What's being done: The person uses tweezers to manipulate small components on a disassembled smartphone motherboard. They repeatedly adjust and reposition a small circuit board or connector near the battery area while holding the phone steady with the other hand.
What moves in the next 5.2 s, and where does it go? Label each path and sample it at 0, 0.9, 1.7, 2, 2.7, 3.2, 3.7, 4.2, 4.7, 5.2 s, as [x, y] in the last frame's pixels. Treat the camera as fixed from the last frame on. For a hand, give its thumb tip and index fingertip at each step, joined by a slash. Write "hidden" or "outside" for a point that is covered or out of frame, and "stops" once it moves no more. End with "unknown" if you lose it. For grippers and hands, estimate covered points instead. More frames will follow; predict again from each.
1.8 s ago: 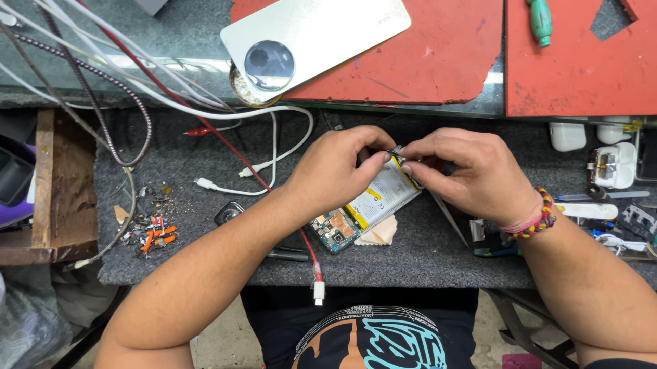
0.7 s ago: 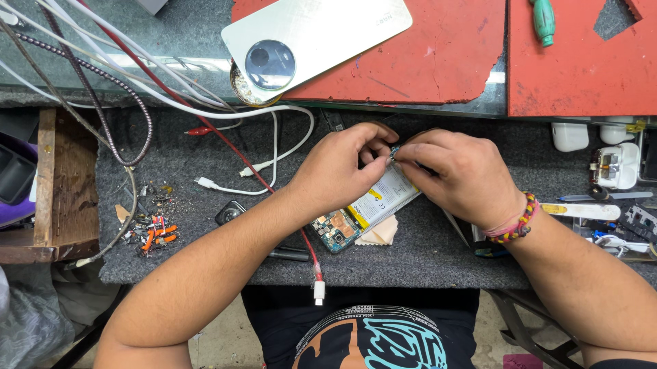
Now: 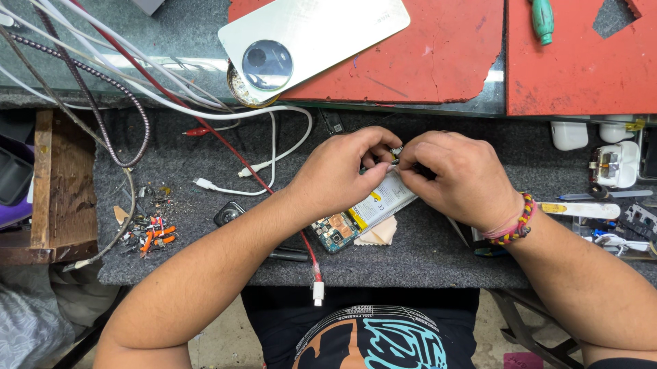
left hand: [385, 167]/[397, 146] [381, 164]/[392, 143] [381, 170]/[392, 153] [382, 168]/[393, 151] [388, 157]/[384, 156] [392, 173]/[385, 173] [392, 174]/[388, 176] [392, 170]/[386, 169] [394, 168]/[386, 170] [390, 166]/[382, 165]
right hand: [404, 175]/[409, 167] [407, 170]/[415, 149] [408, 176]/[415, 157] [400, 180]/[409, 164] [407, 176]/[415, 160] [409, 166]/[416, 155] [408, 166]/[414, 156] [411, 171]/[424, 161] [409, 168]/[418, 154] [410, 170]/[419, 161]

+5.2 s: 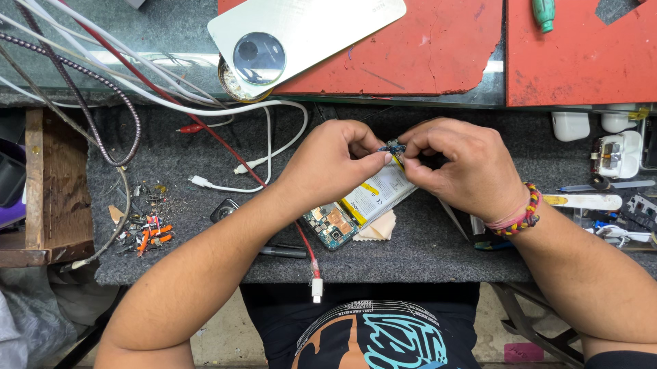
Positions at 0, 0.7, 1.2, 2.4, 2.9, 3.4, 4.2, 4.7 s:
small blue circuit board: [393, 149] [394, 149] [393, 145] [395, 146] [395, 146] [394, 139] [409, 118] [412, 114]
left hand: [386, 159]/[378, 159] [388, 158]/[382, 155] [387, 157]/[379, 159] [386, 158]/[379, 157] [387, 154]/[382, 152] [383, 147]/[378, 145] [379, 147]/[381, 133] [376, 144]/[375, 137]
right hand: [406, 163]/[415, 154] [407, 164]/[415, 154] [406, 154]/[413, 139] [408, 152]/[415, 144] [405, 161]/[413, 150] [405, 166]/[412, 154] [429, 135]/[425, 127] [425, 141]/[428, 124]

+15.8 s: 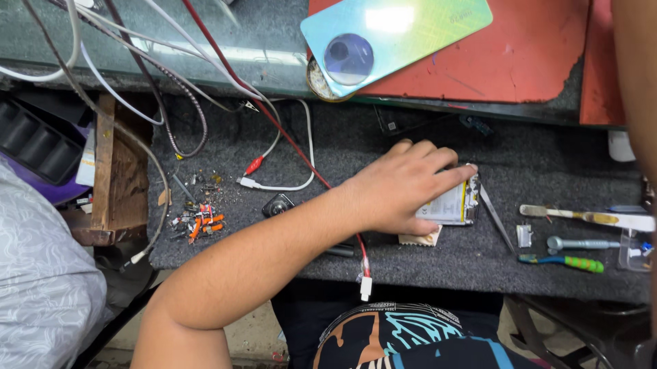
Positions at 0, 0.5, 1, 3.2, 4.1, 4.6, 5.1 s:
opened smartphone with exposed battery: [426, 197] [426, 207] [432, 206] [429, 208] [418, 206] stops
small blue circuit board: [475, 125] [475, 125] [475, 125] [475, 125] [475, 125] [502, 139] [492, 158]
left hand: [430, 230]/[473, 167] [426, 238]/[473, 179] [432, 238]/[473, 179] [438, 233]/[473, 179] [430, 246]/[465, 175] [423, 239]/[443, 166] [455, 195]/[442, 165]
right hand: [460, 72]/[467, 32] [467, 26]/[489, 8] outside [535, 34]/[549, 27] [494, 220]/[495, 206] [495, 160]/[509, 152] [487, 170]/[498, 163]

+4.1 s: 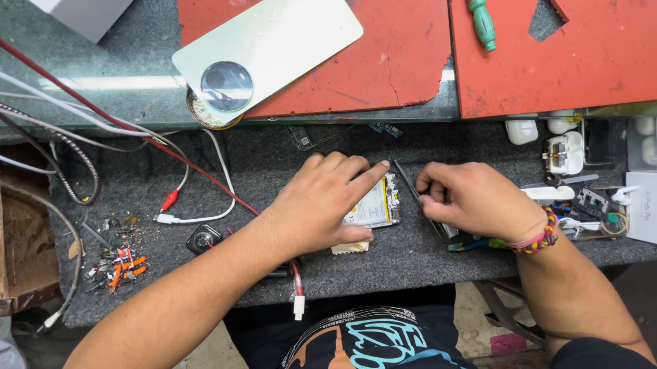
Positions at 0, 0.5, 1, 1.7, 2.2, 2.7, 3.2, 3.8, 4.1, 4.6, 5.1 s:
opened smartphone with exposed battery: [347, 203] [348, 204] [345, 206] [363, 203] [366, 205] [369, 206] [368, 206] [366, 206] [365, 208] stops
small blue circuit board: [386, 129] [407, 128] [399, 147] [424, 168] [427, 157] [464, 140] [421, 161] [400, 158] [399, 163] [389, 167] [385, 168]
left hand: [365, 239]/[383, 166] [360, 234]/[364, 162] [374, 187]/[362, 161] [372, 178]/[385, 144] [371, 180]/[387, 148] [373, 184]/[388, 148] [373, 184]/[387, 147] [376, 186]/[389, 150] stops
right hand: [424, 204]/[424, 190] [412, 147]/[425, 137] [406, 158]/[415, 150] [446, 182]/[432, 172] [437, 172]/[438, 147] [461, 155]/[468, 129] [436, 177]/[447, 171] [419, 171]/[420, 158] [417, 179]/[423, 167] [410, 182]/[415, 171] [405, 187]/[407, 176]

